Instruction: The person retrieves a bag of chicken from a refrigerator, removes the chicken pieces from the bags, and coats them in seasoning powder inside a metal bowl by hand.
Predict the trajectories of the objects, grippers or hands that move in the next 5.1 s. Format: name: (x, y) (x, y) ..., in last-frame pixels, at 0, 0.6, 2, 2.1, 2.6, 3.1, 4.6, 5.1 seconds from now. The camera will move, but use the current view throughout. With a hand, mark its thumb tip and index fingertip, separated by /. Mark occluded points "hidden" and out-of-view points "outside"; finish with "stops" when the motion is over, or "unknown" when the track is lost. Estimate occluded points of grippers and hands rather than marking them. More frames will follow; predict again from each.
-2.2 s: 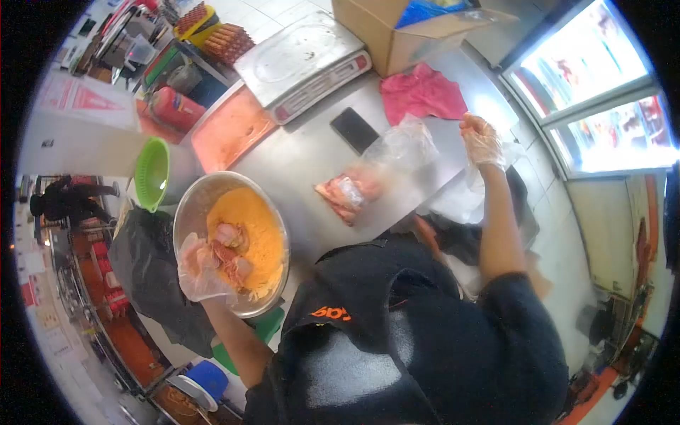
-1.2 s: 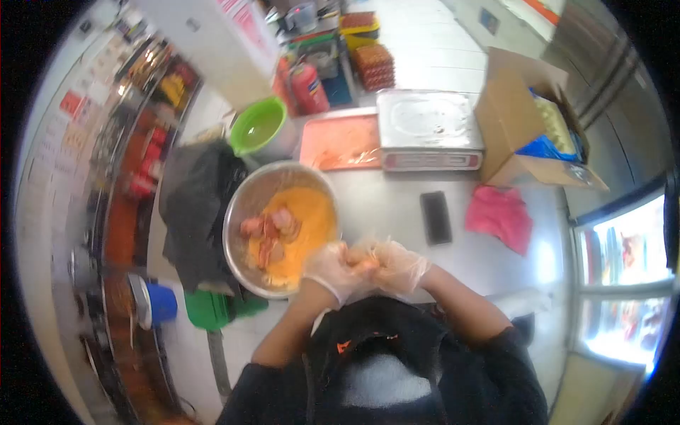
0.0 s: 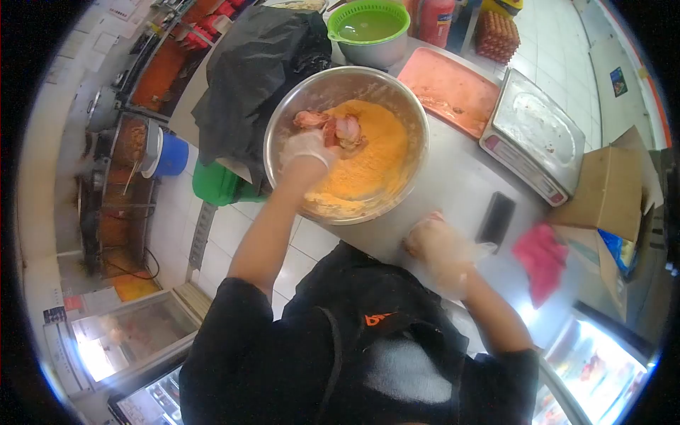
clear plastic bag of chicken: (433, 238) (436, 241) (399, 217) (399, 231) (430, 260) stops
large chicken piece: hidden hidden (355, 202) (351, 198) (372, 192) (358, 179) (314, 143) (311, 130)
left hand: (337, 145)/(323, 149) (327, 169)/(312, 157) (369, 236)/(378, 201) (354, 210)/(352, 180) (383, 202)/(380, 183) (365, 196)/(359, 163) (280, 128)/(297, 124) (288, 125)/(294, 111)
right hand: (426, 251)/(422, 242) (443, 256)/(444, 248) (382, 268)/(377, 261) (384, 267)/(385, 252) (380, 197)/(380, 185) (344, 197)/(352, 172) (286, 134)/(290, 128) (298, 148)/(299, 142)

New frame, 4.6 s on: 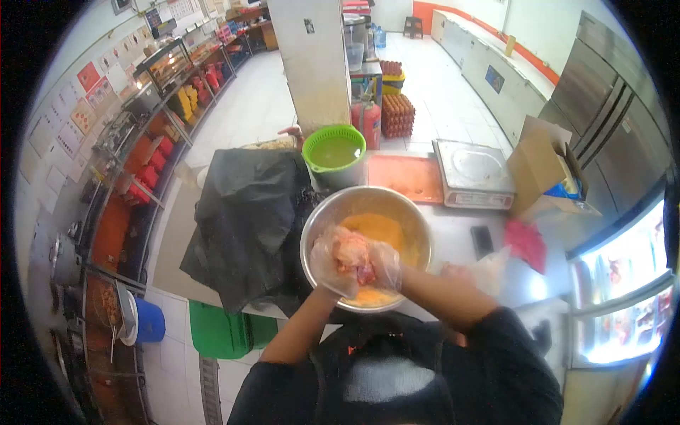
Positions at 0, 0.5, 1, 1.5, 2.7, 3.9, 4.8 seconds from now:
clear plastic bag of chicken: (476, 276) (476, 276) (476, 276) (476, 276) (476, 276) (468, 284) (544, 228)
large metal bowl: (367, 249) (367, 249) (367, 249) (367, 249) (367, 249) (371, 249) (390, 245)
large chicken piece: (354, 255) (349, 246) (354, 238) (370, 233) (373, 242) (340, 256) (340, 256)
left hand: (345, 245)/(351, 241) (346, 243)/(345, 231) (348, 242)/(344, 236) (366, 246)/(366, 238) (362, 243)/(365, 233) (338, 222)/(330, 227) (366, 232)/(346, 222)
right hand: (348, 250)/(342, 247) (365, 255)/(360, 252) (356, 260)/(350, 252) (351, 267)/(351, 265) (366, 265)/(361, 259) (500, 286)/(507, 276) (568, 224)/(568, 214)

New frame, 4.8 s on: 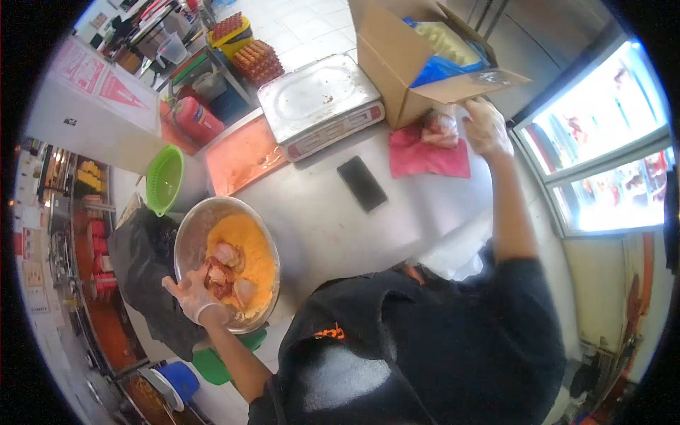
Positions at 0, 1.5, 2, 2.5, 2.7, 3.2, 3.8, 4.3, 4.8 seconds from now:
large metal bowl: (226, 266) (218, 272) (239, 262) (256, 256) stops
large chicken piece: (218, 279) (218, 279) (217, 278) (218, 285) (218, 285) (219, 286) (241, 294) (220, 266) (246, 270)
small pale chicken piece: (244, 291) (244, 291) (244, 291) (244, 291) (244, 291) (244, 291) (258, 313) hidden hidden
pink chicken piece: (226, 255) (226, 255) (226, 253) (226, 285) (226, 285) (226, 285) (241, 303) hidden hidden
left hand: (192, 277)/(175, 277) (154, 267)/(168, 255) (213, 253)/(222, 263) (202, 247)/(209, 248) (198, 243)/(210, 241) (223, 254)/(227, 256) (250, 272)/(267, 284) (207, 255)/(220, 255) (234, 260)/(230, 267)
right hand: (469, 119)/(463, 102) (243, 256)/(243, 252) (238, 233)/(243, 221) (217, 237)/(219, 238) (226, 253)/(228, 252) (233, 261)/(230, 258) (245, 274)/(267, 276) (235, 231)/(239, 221) (263, 252)/(271, 240)

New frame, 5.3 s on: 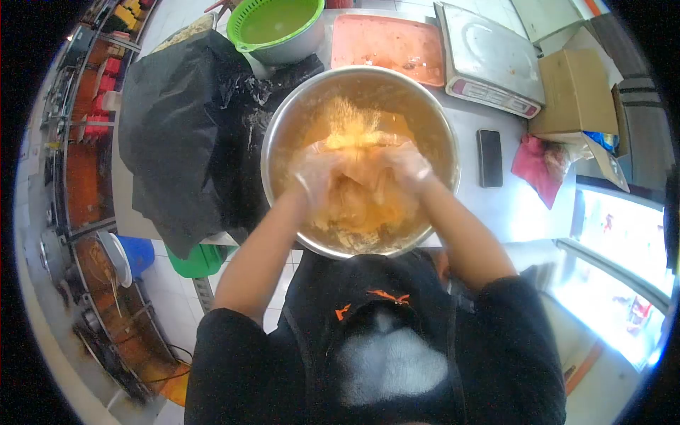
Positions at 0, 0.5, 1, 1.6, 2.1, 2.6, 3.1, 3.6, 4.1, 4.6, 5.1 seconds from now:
large chicken piece: (356, 154) (350, 204) (382, 216) (349, 184) (349, 184) (340, 181) (346, 150) (336, 201) (355, 219) (344, 194) (330, 161)
left hand: (336, 150)/(343, 152) (328, 148)/(320, 150) (369, 181)/(365, 181) (302, 119)/(318, 125) (304, 117)/(312, 116) (334, 154)/(323, 166) (340, 154)/(345, 145) (325, 147)/(318, 149) (353, 167)/(356, 184) (305, 171)/(295, 172) (317, 157)/(326, 157)
right hand: (373, 152)/(366, 147) (352, 172)/(349, 169) (377, 180)/(375, 189) (347, 114)/(347, 109) (323, 178)/(318, 168) (383, 142)/(381, 140) (369, 153)/(364, 146) (339, 162)/(345, 155) (357, 187)/(356, 181) (374, 155)/(364, 149) (351, 167)/(350, 157)

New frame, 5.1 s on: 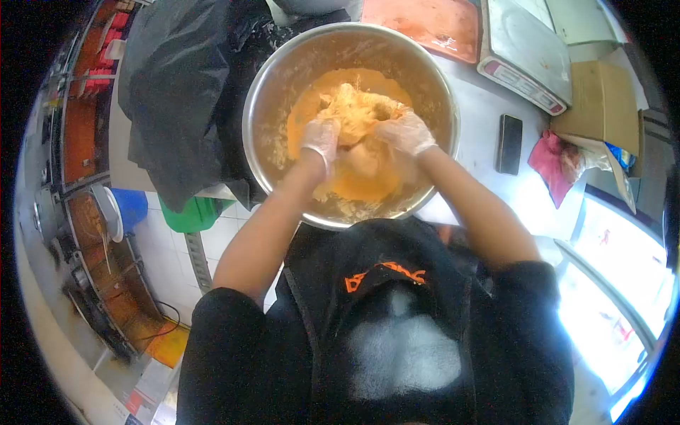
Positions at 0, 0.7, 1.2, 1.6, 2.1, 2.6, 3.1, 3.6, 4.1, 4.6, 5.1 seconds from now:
large chicken piece: (356, 115) (331, 150) (353, 185) (354, 145) (356, 171) (344, 167) (354, 123) (356, 177) (342, 138) (341, 170) (361, 129)
left hand: (337, 111)/(345, 113) (326, 91)/(323, 106) (338, 168)/(326, 158) (317, 99)/(322, 113) (357, 122)/(351, 126) (322, 120)/(323, 123) (328, 119)/(334, 120) (358, 130)/(352, 140) (315, 85)/(308, 93) (325, 119)/(307, 117) (354, 140)/(351, 131)
right hand: (374, 126)/(372, 116) (346, 107)/(348, 106) (343, 157)/(342, 144) (372, 139)/(360, 120) (359, 142)/(363, 135) (398, 115)/(400, 110) (378, 138)/(363, 119) (371, 156)/(367, 158) (390, 103)/(389, 98) (385, 122)/(379, 116) (366, 122)/(362, 122)

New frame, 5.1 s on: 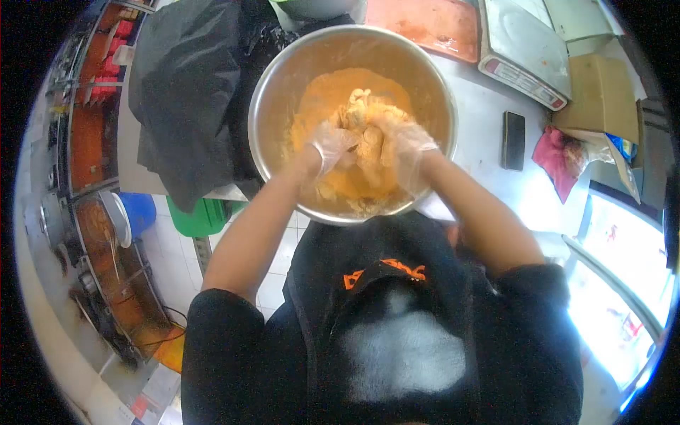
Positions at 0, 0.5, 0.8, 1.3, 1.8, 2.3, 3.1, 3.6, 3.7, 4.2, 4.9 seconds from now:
large chicken piece: (369, 125) (342, 150) (361, 176) (395, 113) (373, 153) (390, 182) (385, 167) (394, 140) (393, 144) (397, 111) (400, 124)
left hand: (362, 138)/(358, 131) (331, 115)/(327, 123) (353, 147)/(350, 164) (378, 135)/(378, 134) (376, 89)/(362, 90) (385, 155)/(378, 164) (376, 125)/(368, 134) (372, 111)/(372, 111) (373, 116)/(370, 120) (379, 112)/(374, 98) (393, 100)/(376, 95)
right hand: (373, 120)/(369, 122) (361, 132)/(356, 124) (384, 141)/(383, 138) (416, 153)/(414, 140) (378, 115)/(374, 104) (396, 159)/(398, 163) (406, 159)/(401, 143) (432, 146)/(427, 138) (424, 153)/(421, 144) (417, 126)/(414, 105) (427, 118)/(429, 93)

